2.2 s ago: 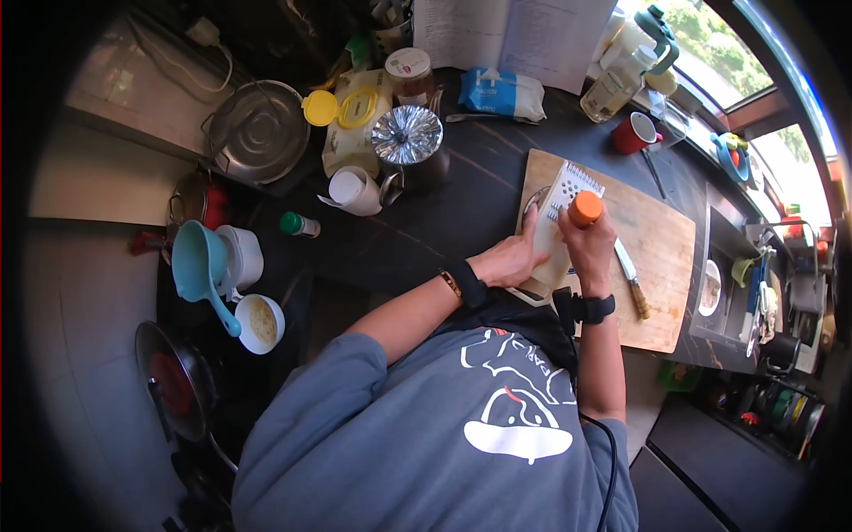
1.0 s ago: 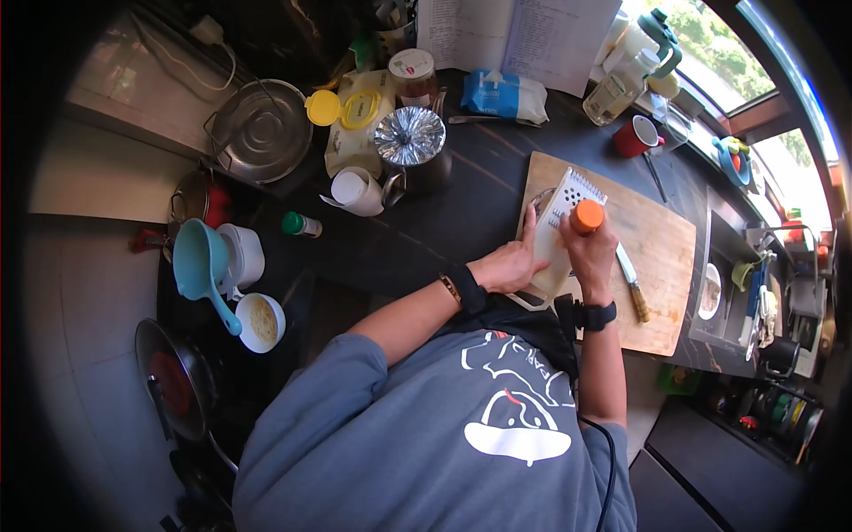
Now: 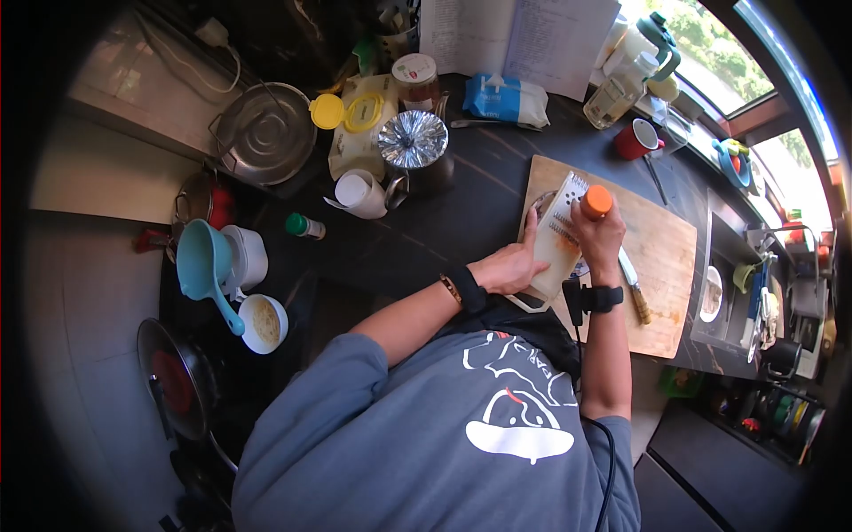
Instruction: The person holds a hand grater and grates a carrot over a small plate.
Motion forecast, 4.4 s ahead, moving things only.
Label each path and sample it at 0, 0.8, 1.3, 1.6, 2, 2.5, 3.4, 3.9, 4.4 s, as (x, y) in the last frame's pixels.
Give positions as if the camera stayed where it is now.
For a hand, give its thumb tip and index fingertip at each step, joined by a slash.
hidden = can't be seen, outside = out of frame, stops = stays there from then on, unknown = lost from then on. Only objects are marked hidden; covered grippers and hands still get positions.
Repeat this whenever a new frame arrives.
orange carrot piece: (595, 203) (586, 211) (588, 213) (595, 206) (596, 207) (589, 214) (581, 221) (576, 228) (571, 232)
right hand: (576, 201)/(592, 194) (566, 211)/(582, 202) (568, 213)/(586, 202) (573, 207)/(590, 198) (577, 205)/(594, 197) (569, 214)/(585, 207) (562, 221)/(578, 211) (556, 226)/(572, 216) (551, 229)/(569, 217)

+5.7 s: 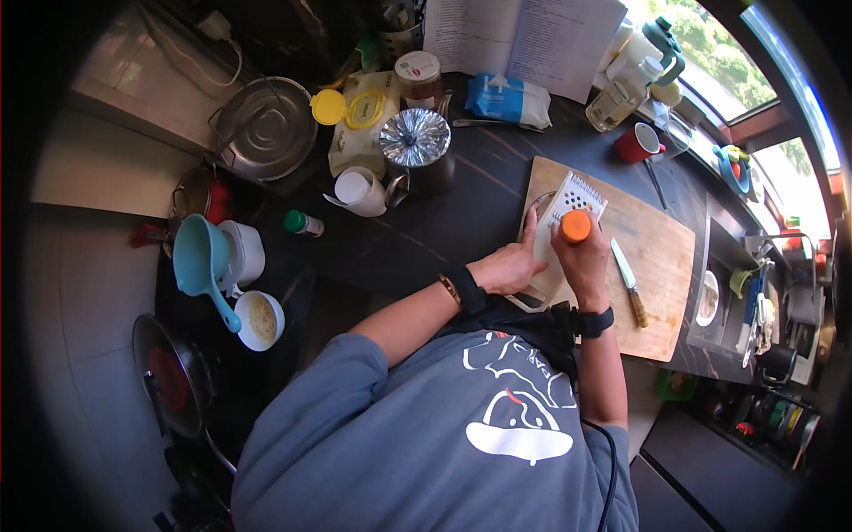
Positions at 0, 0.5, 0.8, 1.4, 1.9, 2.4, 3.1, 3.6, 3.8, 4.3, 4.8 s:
orange carrot piece: (575, 227) (596, 210) (598, 206) (581, 232) (584, 225) (576, 218) (575, 222) (577, 217) (576, 222) (592, 214) (584, 226)
right hand: (556, 224)/(572, 211) (576, 210)/(593, 202) (577, 208)/(593, 199) (563, 228)/(578, 219) (564, 223)/(581, 212) (557, 220)/(572, 209) (554, 221)/(571, 210) (560, 216)/(575, 204) (559, 222)/(574, 209) (572, 212)/(589, 204) (566, 222)/(582, 213)

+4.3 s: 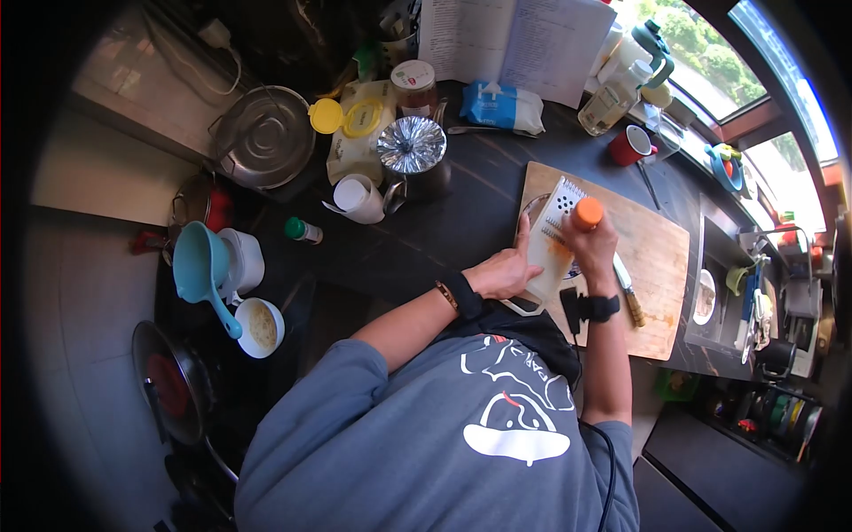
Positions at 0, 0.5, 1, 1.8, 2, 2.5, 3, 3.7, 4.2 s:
orange carrot piece: (586, 215) (578, 227) (593, 209) (574, 222) (571, 229) (571, 230) (574, 223) (581, 233) (585, 232)
right hand: (566, 214)/(583, 206) (560, 224)/(575, 215) (576, 211)/(590, 205) (556, 224)/(570, 215) (553, 227)/(567, 217) (555, 227)/(567, 218) (553, 227)/(568, 217) (556, 232)/(565, 228) (561, 231)/(570, 227)

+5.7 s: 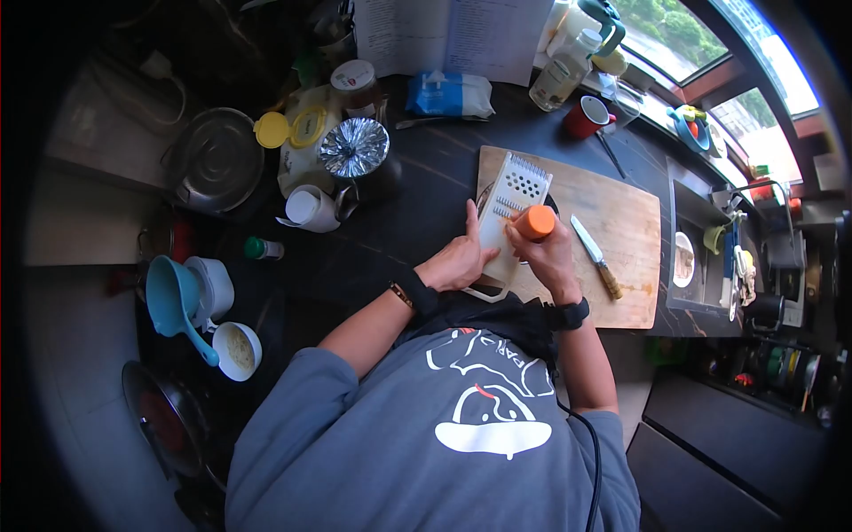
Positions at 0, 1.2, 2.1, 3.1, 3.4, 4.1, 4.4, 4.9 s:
orange carrot piece: (534, 223) (535, 214) (552, 186) (528, 212) (536, 193) (537, 189) (531, 208) (538, 199)
right hand: (511, 222)/(520, 215) (509, 218)/(519, 210) (528, 183)/(542, 179) (505, 216)/(522, 202) (516, 194)/(533, 183) (515, 190)/(534, 181) (507, 211)/(524, 200) (517, 201)/(533, 192)

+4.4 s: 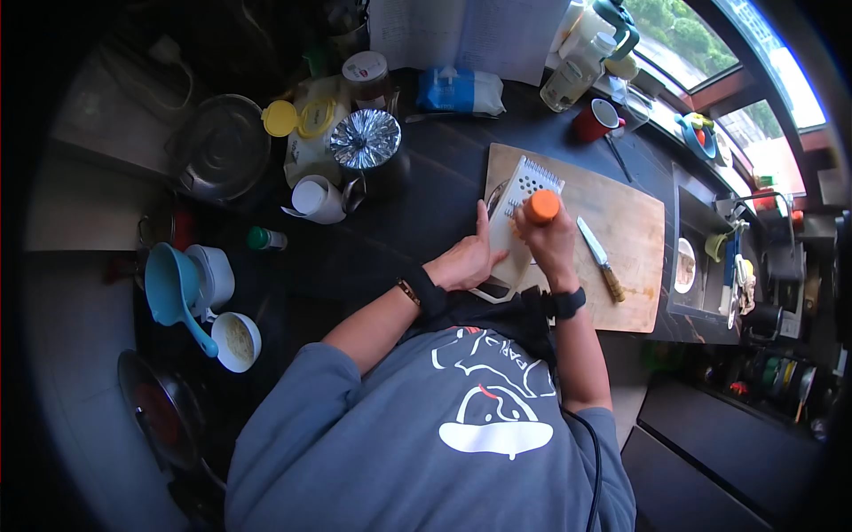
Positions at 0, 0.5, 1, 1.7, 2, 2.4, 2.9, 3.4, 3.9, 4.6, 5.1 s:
orange carrot piece: (541, 207) (548, 200) (547, 215) (548, 214) (553, 203) (552, 202) (542, 216) (548, 217) (562, 202) (553, 221) (555, 210)
right hand: (517, 210)/(533, 199) (527, 200)/(543, 192) (525, 215)/(542, 203) (525, 218)/(541, 208) (528, 206)/(547, 195) (529, 203)/(547, 194) (517, 218)/(532, 209) (521, 217)/(537, 210) (537, 202)/(555, 197) (526, 222)/(542, 214) (530, 212)/(546, 206)

